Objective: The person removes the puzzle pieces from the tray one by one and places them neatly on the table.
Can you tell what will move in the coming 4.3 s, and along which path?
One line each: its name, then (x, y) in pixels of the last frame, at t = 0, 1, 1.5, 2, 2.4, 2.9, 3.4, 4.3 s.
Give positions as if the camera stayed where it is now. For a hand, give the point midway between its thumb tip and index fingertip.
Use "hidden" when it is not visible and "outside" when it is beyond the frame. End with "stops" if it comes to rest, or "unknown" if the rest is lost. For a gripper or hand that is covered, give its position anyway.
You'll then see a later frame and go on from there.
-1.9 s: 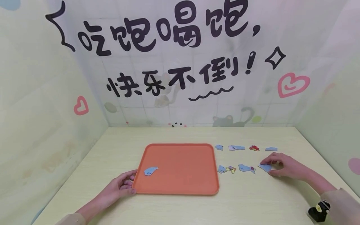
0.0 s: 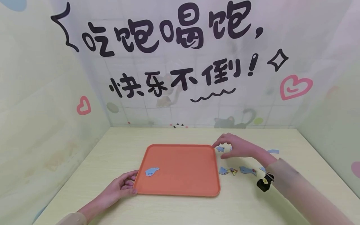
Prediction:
light blue puzzle piece with dark marks: (152, 171) (152, 171) (152, 171) (151, 171) (153, 172) (155, 170) (163, 164) (187, 156)
right hand: (210, 152) (163, 155) (149, 164) (144, 170) (146, 172) (148, 170) (156, 164) (179, 155)

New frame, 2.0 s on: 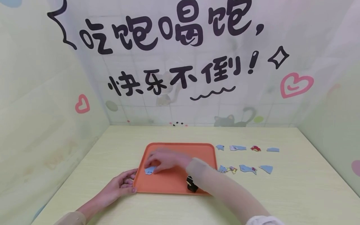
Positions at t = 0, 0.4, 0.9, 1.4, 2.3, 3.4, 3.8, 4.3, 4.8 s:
light blue puzzle piece with dark marks: (150, 170) (152, 171) (155, 169) (163, 163) (186, 155) (241, 152) (261, 153) (277, 157) (283, 165)
right hand: (143, 169) (145, 171) (147, 169) (155, 163) (179, 154) (232, 152) (252, 154) (267, 157) (273, 163)

